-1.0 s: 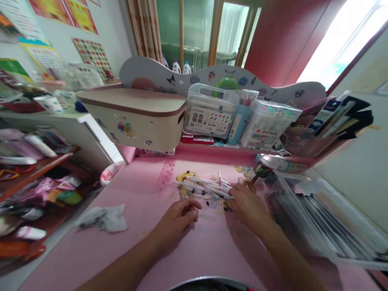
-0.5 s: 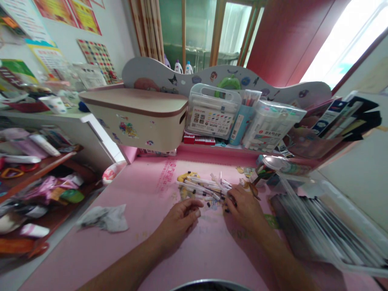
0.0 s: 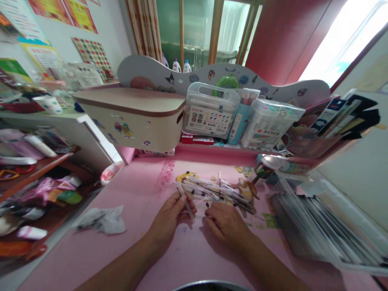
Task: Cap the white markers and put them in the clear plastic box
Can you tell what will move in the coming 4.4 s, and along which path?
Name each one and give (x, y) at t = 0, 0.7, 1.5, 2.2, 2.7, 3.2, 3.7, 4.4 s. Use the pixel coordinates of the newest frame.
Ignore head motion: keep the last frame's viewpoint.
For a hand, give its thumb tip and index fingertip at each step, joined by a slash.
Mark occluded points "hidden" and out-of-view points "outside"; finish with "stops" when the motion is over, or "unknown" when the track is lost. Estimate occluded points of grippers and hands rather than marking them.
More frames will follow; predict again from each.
white translucent pen: (186, 201) (189, 208) (202, 216) (202, 212) (195, 204) (203, 211) stops
left hand: (189, 196)/(191, 202) (193, 201)/(195, 201) (198, 211)/(205, 206) (196, 211)/(203, 208) (192, 207)/(199, 203) (196, 213)/(204, 206) (197, 216)/(205, 209) (198, 217)/(205, 210)
right hand: (207, 218)/(208, 225) (243, 206)/(243, 210) (227, 208)/(218, 212) (240, 196)/(232, 187) (228, 210)/(226, 214) (220, 212)/(216, 211) (217, 212)/(211, 212) (213, 212)/(211, 212)

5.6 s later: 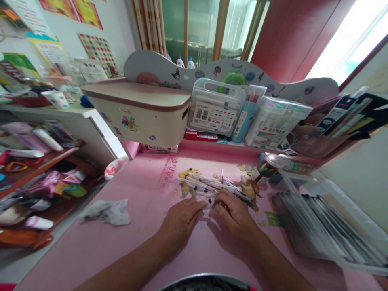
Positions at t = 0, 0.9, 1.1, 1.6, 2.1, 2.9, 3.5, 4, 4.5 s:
white translucent pen: (207, 208) (202, 203) (193, 202) (189, 209) (192, 199) (194, 193) (194, 194) (193, 195) (200, 205)
left hand: (201, 213)/(208, 207) (198, 205)/(205, 200) (195, 200)/(199, 198) (196, 198)/(198, 197) (194, 193)/(189, 194) (189, 189)/(188, 188) (192, 191)/(189, 190) (193, 192)/(188, 192) (205, 207)/(200, 208)
right hand: (217, 207)/(216, 211) (226, 194)/(222, 200) (222, 197)/(215, 194) (209, 199)/(206, 199) (216, 198)/(213, 191) (217, 196)/(220, 197) (214, 199)/(215, 198) (211, 198)/(214, 196) (205, 214)/(206, 214)

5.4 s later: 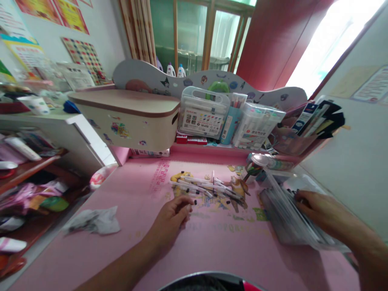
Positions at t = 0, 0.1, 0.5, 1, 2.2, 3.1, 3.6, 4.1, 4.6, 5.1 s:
white translucent pen: hidden hidden hidden hidden (187, 192) (184, 197) (179, 201) (181, 205) (197, 203) (198, 206)
thin black ink refill: hidden hidden hidden hidden hidden hidden hidden (199, 186) (219, 183) (214, 187)
left hand: (192, 207)/(192, 204) (192, 207)/(192, 205) (191, 208)/(192, 206) (189, 205)/(190, 204) (190, 212)/(195, 212) (189, 198)/(191, 196) (184, 193)/(185, 199) (187, 196)/(188, 200) (197, 210)/(199, 215) (200, 215)/(202, 220)
right hand: (297, 200)/(295, 207) (296, 203)/(293, 208) (291, 206)/(296, 211) (252, 200)/(246, 200) (199, 196)/(197, 195) (195, 205)/(192, 206) (201, 194)/(198, 195) (208, 194)/(205, 194) (211, 191)/(214, 187) (206, 197)/(207, 196)

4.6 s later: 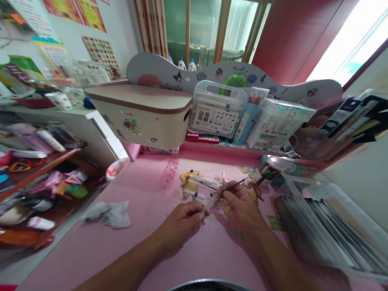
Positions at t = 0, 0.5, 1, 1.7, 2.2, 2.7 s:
thin black ink refill: (232, 187) (227, 191) (202, 195) hidden hidden hidden
right hand: (223, 194)/(226, 190) (218, 201)/(218, 200) (221, 199)/(214, 197) (212, 198)/(211, 200) (220, 198)/(218, 195) (219, 198)/(216, 197)

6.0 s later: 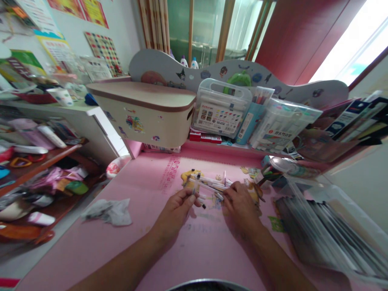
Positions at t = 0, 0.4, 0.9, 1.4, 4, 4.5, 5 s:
white translucent pen: (194, 196) (189, 196) (186, 195) (191, 197) (344, 222) hidden hidden
left hand: (197, 197)/(198, 197) (193, 190)/(191, 195) (191, 188)/(186, 191) (195, 191)/(191, 193) (208, 213)/(205, 209) stops
right hand: (225, 195)/(222, 198) (221, 201)/(219, 202) (214, 212)/(214, 212) (212, 212)/(212, 213) (355, 236)/(355, 230) (342, 228)/(352, 239) (240, 199)/(236, 201)

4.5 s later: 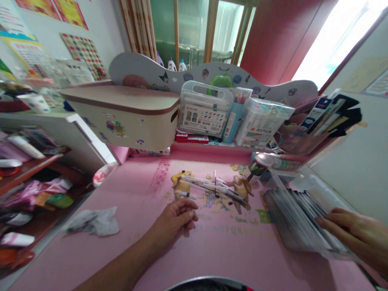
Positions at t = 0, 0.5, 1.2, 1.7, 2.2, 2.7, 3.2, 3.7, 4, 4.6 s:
white translucent pen: hidden hidden hidden (182, 197) (176, 198) (179, 203) (190, 224) (199, 218) (199, 219) (196, 216)
thin black ink refill: hidden hidden hidden hidden hidden hidden (231, 192) (223, 194) (211, 204) hidden
left hand: (196, 213)/(195, 209) (196, 212)/(195, 210) (196, 212)/(196, 208) (183, 194)/(186, 202) (178, 191)/(184, 198) (183, 194)/(185, 201) (198, 216)/(199, 214) (205, 226)/(207, 224) (203, 225)/(207, 225) (202, 223)/(202, 219)
right hand: (318, 213)/(327, 222) (229, 196)/(225, 198) (225, 190)/(222, 191) (219, 199)/(214, 200) (228, 198)/(225, 202) (234, 200)/(228, 201) (230, 190)/(232, 191) (226, 192)/(227, 191) (218, 203)/(218, 198) (219, 205)/(218, 209)

